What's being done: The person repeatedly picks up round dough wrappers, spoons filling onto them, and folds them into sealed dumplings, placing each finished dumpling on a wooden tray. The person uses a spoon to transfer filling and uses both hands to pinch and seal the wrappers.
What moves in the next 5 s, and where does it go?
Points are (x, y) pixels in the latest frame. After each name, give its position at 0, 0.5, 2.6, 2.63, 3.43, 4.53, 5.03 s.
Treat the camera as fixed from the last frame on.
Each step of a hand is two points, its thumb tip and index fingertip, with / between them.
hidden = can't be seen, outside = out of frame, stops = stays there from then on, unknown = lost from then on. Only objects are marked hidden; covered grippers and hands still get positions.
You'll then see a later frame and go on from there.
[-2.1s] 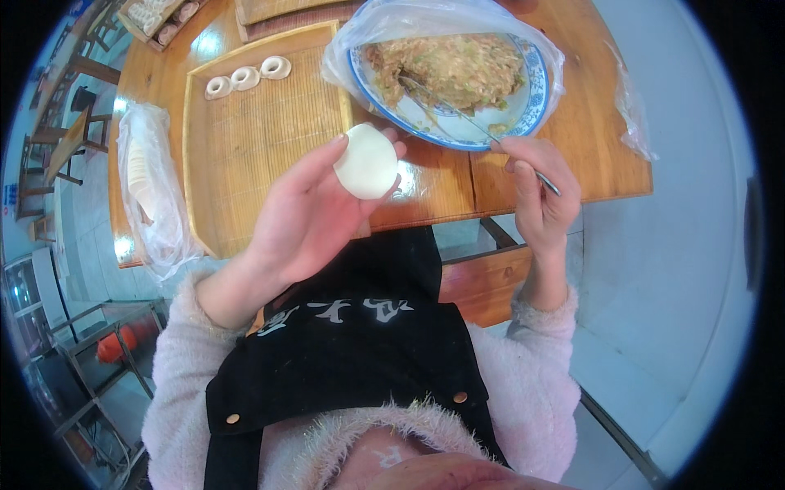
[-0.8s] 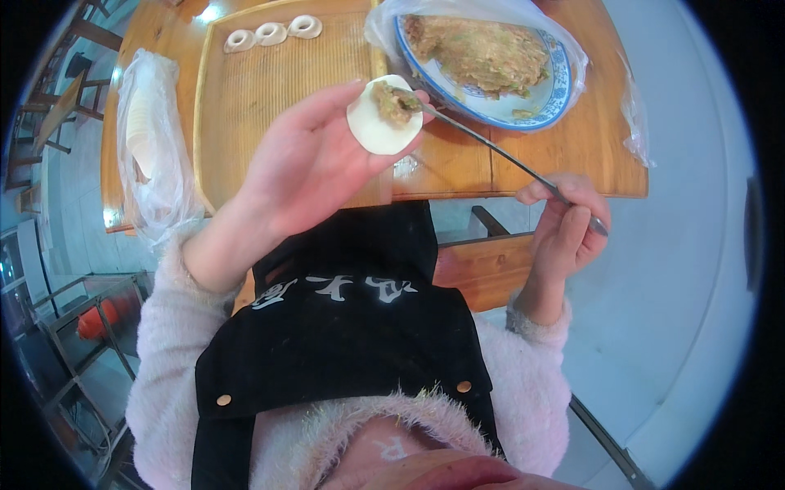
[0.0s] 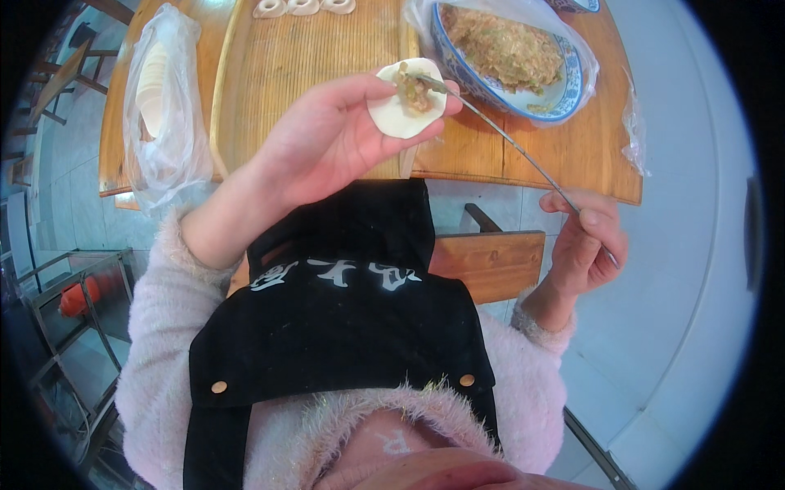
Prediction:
round white dumpling wrapper: (406, 98) (408, 99) (414, 79) (414, 79) (411, 73) (405, 85) (399, 85)
long metal spoon: (518, 149) (521, 158) (529, 104) (529, 105) (550, 102) (546, 128) (556, 98)
left hand: (390, 78)/(440, 76) (392, 66)/(436, 72) (394, 57)/(427, 64) (394, 57)/(428, 64) (391, 47)/(428, 54) (397, 71)/(427, 60) (381, 58)/(421, 58)
right hand: (586, 225)/(579, 212) (582, 243)/(587, 239) (534, 137)/(535, 122) (537, 138)/(537, 123) (614, 155)/(601, 133) (634, 223)/(624, 192) (617, 152)/(608, 134)

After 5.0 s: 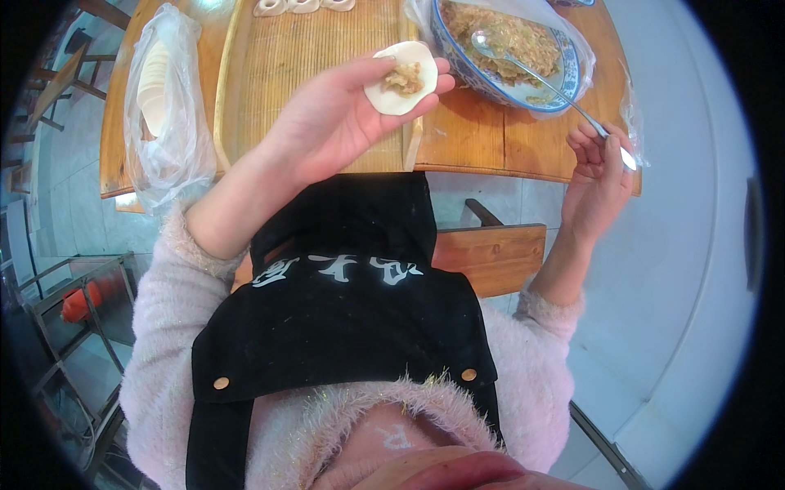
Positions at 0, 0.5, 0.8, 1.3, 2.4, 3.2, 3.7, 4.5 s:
round white dumpling wrapper: (401, 78) (406, 79) (409, 85) (405, 89) (384, 101) (394, 119) (389, 120) (393, 110)
left hand: (383, 53)/(422, 52) (383, 55)/(430, 51) (389, 66)/(431, 57) (381, 78)/(418, 59) (355, 81)/(404, 66) (362, 94)/(425, 81) (343, 100)/(415, 90) (367, 120)/(416, 81)
right hand: (615, 141)/(606, 123) (586, 116)/(584, 105) (557, 138)/(592, 128) (405, 109)/(430, 81) (413, 99)/(411, 90) (405, 163)/(395, 161) (400, 147)/(408, 144) (407, 117)/(427, 104)

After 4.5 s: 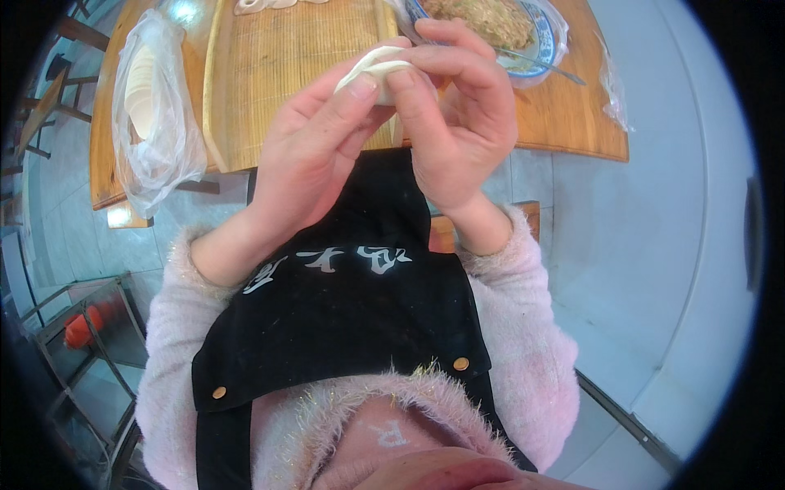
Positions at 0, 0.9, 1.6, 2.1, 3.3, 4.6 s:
round white dumpling wrapper: (378, 75) (379, 71) (373, 59) (375, 61) (372, 70) (374, 96)
left hand: (353, 83)/(397, 49) (332, 55)/(392, 32) (317, 48)/(376, 17) (313, 52)/(378, 9) (317, 54)/(391, 15) (359, 91)/(360, 74)
right hand: (392, 81)/(410, 64) (400, 82)/(421, 68) (406, 85)/(450, 56) (396, 85)/(402, 64) (395, 78)/(402, 60) (384, 88)/(388, 75)

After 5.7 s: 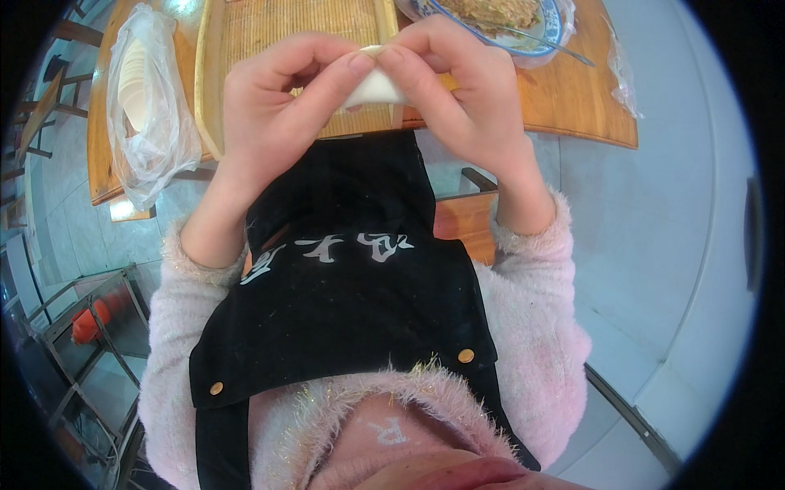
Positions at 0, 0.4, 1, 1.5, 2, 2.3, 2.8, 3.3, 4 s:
round white dumpling wrapper: (373, 80) (374, 70) (375, 49) (366, 67) (369, 67) (374, 53) (365, 90) (361, 94) (345, 86)
left hand: (362, 72)/(367, 61) (348, 59)/(367, 54) (330, 53)/(363, 36) (347, 59)/(367, 59) (342, 52)/(363, 51) (334, 57)/(363, 33) (308, 85)/(351, 52) (310, 131)/(336, 79) (324, 121)/(314, 75)
right hand: (384, 66)/(383, 54) (392, 57)/(394, 53) (410, 47)/(397, 42) (376, 56)/(384, 47) (381, 48)/(384, 48) (401, 52)/(390, 36) (418, 81)/(380, 47) (406, 110)/(379, 51) (351, 131)/(358, 42)

